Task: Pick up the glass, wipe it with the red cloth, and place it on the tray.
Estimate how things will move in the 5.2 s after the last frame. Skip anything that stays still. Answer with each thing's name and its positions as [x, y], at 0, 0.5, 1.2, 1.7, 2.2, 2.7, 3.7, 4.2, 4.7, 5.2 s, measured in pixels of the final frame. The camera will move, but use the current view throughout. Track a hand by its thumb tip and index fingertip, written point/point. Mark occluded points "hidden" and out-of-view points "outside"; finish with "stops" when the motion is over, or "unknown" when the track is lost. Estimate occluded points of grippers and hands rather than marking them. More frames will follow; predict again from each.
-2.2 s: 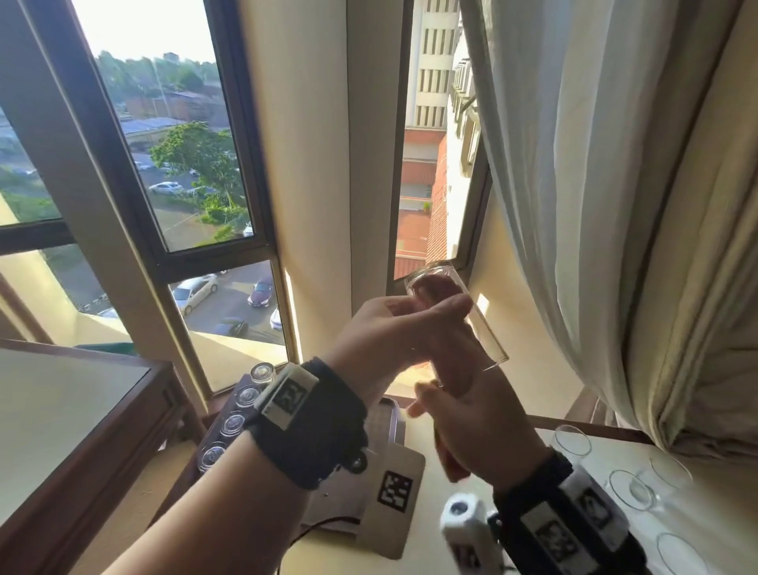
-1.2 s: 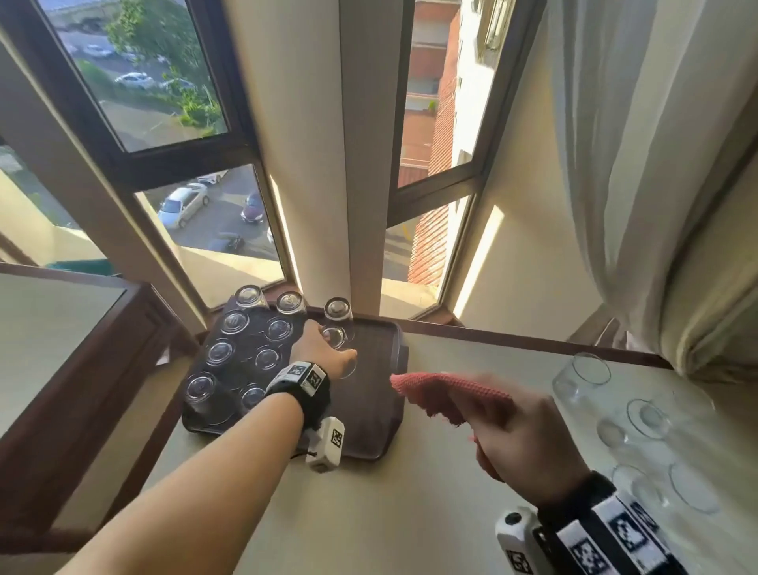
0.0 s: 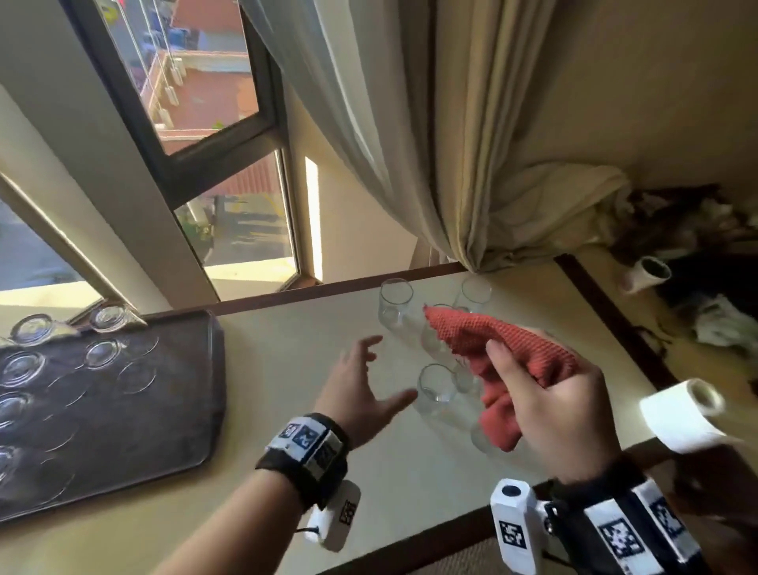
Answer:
clear drinking glass: [434, 389] [432, 382] [53, 169] hidden hidden outside outside outside outside outside
red cloth: [503, 362] [564, 368] [99, 81] outside outside outside [16, 199] outside outside [43, 111]
left hand: [415, 391]/[378, 334] [452, 385]/[418, 348] outside/[158, 82] unknown
right hand: [495, 345]/[493, 365] [558, 352]/[554, 377] [72, 277]/[117, 101] unknown

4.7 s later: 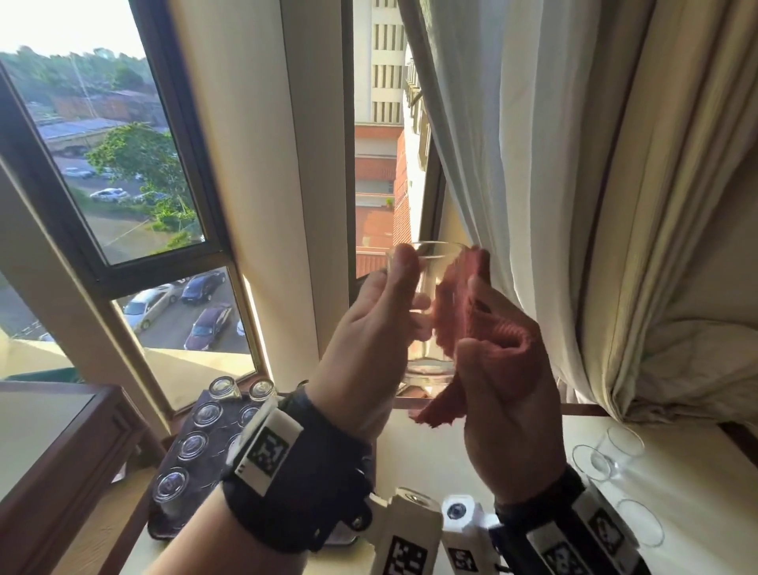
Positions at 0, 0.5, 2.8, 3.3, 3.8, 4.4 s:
clear drinking glass: [428, 315] [453, 343] [424, 304] [440, 312] [443, 314] [427, 298]
red cloth: [471, 332] [480, 310] hidden [473, 334] [481, 305] [457, 316]
left hand: [407, 260]/[437, 272] [434, 283]/[454, 307] [414, 259]/[431, 276] [429, 272]/[452, 285] [434, 278]/[449, 292] [427, 260]/[447, 274]
right hand: [467, 340]/[478, 300] [530, 307]/[489, 269] unknown

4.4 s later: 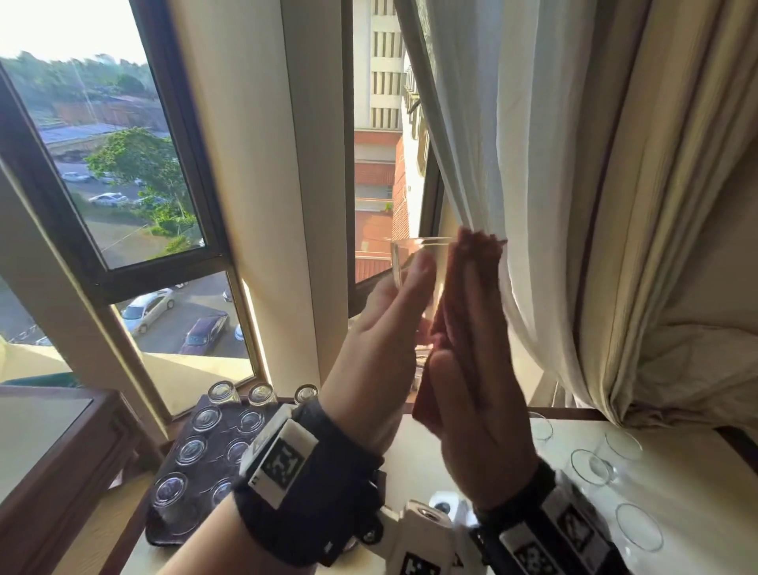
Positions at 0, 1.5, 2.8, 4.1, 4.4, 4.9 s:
clear drinking glass: [426, 302] [437, 316] [453, 326] [419, 316] [403, 283] [388, 285]
red cloth: [456, 320] [466, 330] [462, 350] [436, 344] [423, 346] [410, 354]
left hand: [427, 266]/[446, 280] [413, 267]/[451, 283] [440, 299]/[445, 295] [386, 258]/[423, 276] [371, 242]/[409, 250] [407, 229]/[378, 263]
right hand: [442, 337]/[467, 264] [485, 322]/[481, 263] [495, 317]/[457, 265] [474, 311]/[448, 247] [433, 334]/[436, 262] [421, 333]/[420, 273]

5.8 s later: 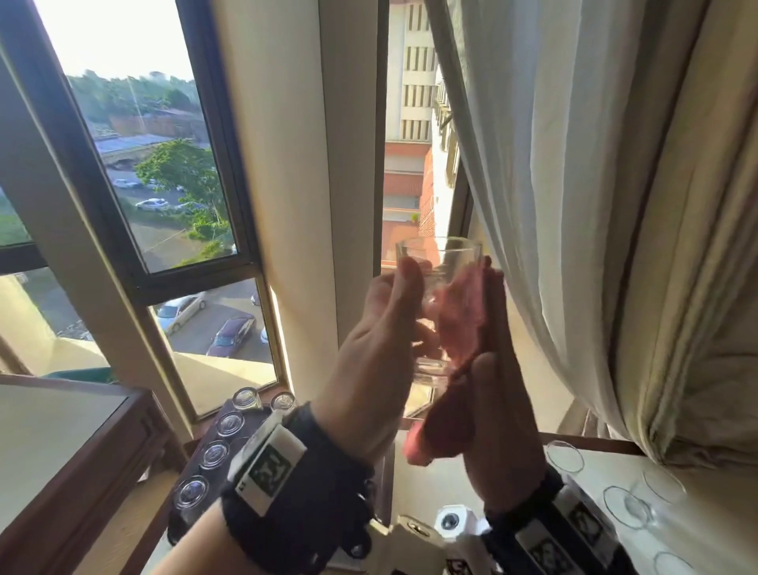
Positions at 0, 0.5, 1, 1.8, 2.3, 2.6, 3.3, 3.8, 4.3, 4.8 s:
clear drinking glass: [437, 306] [426, 306] [417, 321] [416, 323] [416, 320] [419, 324] [431, 347] [419, 298] [467, 333] [453, 309]
red cloth: [456, 356] [442, 408] [459, 394] [471, 369] [466, 381] [464, 309] [466, 382] [471, 317] [456, 340] [451, 359]
left hand: [410, 271]/[442, 278] [458, 274]/[474, 291] [459, 350]/[401, 273] [426, 345]/[374, 297] [429, 338]/[373, 294] [452, 356]/[395, 304] [474, 338]/[452, 355] [422, 258]/[461, 296] [488, 346]/[475, 331] [470, 310]/[473, 342]
right hand: [478, 350]/[470, 279] [482, 376]/[461, 334] [488, 344]/[463, 317] [512, 316]/[456, 306] [512, 322]/[454, 319] [483, 313]/[455, 281] [481, 325]/[451, 315] [469, 365]/[474, 342] [417, 424]/[417, 377] [422, 404]/[433, 324]

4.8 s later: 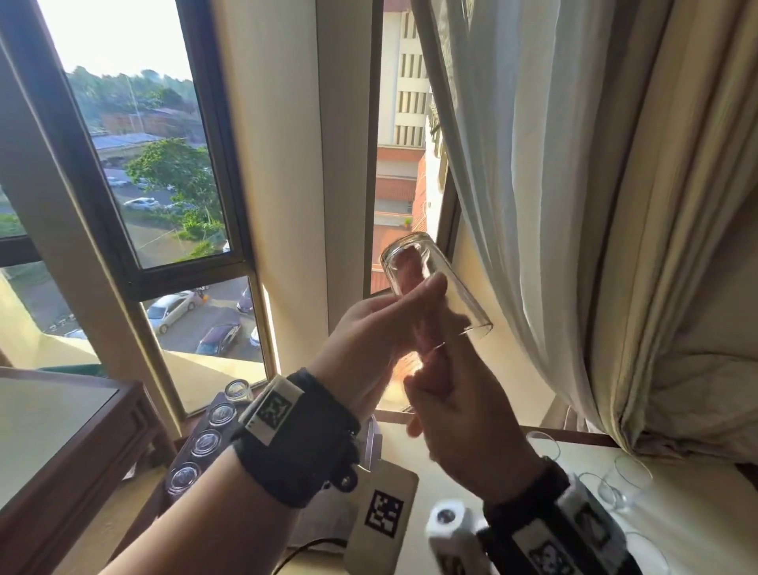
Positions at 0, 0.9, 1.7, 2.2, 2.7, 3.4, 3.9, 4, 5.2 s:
clear drinking glass: [434, 293] [433, 298] [415, 292] [403, 306] [421, 303] [415, 338] [404, 328] [396, 321] [390, 336]
red cloth: [431, 338] [450, 331] [424, 328] [398, 326] [441, 339] [414, 364] [400, 363] [391, 343] [385, 369]
left hand: [447, 292]/[451, 324] [442, 303]/[447, 312] [418, 280]/[419, 294] [409, 293]/[412, 313] [416, 297]/[428, 289] [403, 337]/[419, 331] [392, 318]/[406, 324] [403, 311]/[404, 327] [379, 320]/[392, 331]
right hand: [404, 378]/[415, 306] [465, 314]/[408, 297] [383, 366]/[385, 298] [388, 375]/[373, 315] [461, 311]/[412, 307] [364, 424]/[363, 343] [361, 402]/[355, 344] [373, 390]/[361, 330] [344, 420]/[343, 342]

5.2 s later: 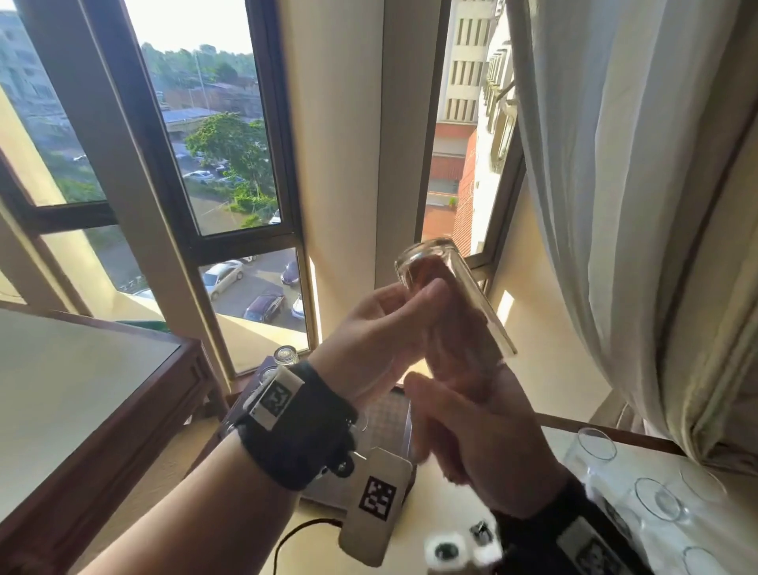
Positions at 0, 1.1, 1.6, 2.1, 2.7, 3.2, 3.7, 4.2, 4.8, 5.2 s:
clear drinking glass: [455, 311] [350, 429] [346, 440] [344, 435] [344, 435] [344, 435] [344, 435] [344, 435] hidden hidden
clear drinking glass: hidden hidden outside outside outside outside [562, 447] [499, 345] [500, 299] [526, 285]
red cloth: [452, 344] [413, 462] [436, 502] [512, 522] outside outside [641, 485] [556, 349] [531, 297] [559, 295]
left hand: [451, 290]/[458, 305] [370, 431]/[341, 411] [361, 446]/[335, 425] [373, 442]/[334, 411] outside outside [576, 408]/[566, 419] [503, 292]/[507, 319] [496, 238]/[519, 267] [511, 234]/[530, 251]
right hand: [407, 392]/[409, 312] [405, 480]/[398, 457] [434, 523]/[425, 504] [526, 535]/[525, 530] outside outside [666, 495]/[649, 465] [545, 358]/[607, 294] [524, 317]/[538, 257] [559, 312]/[584, 249]

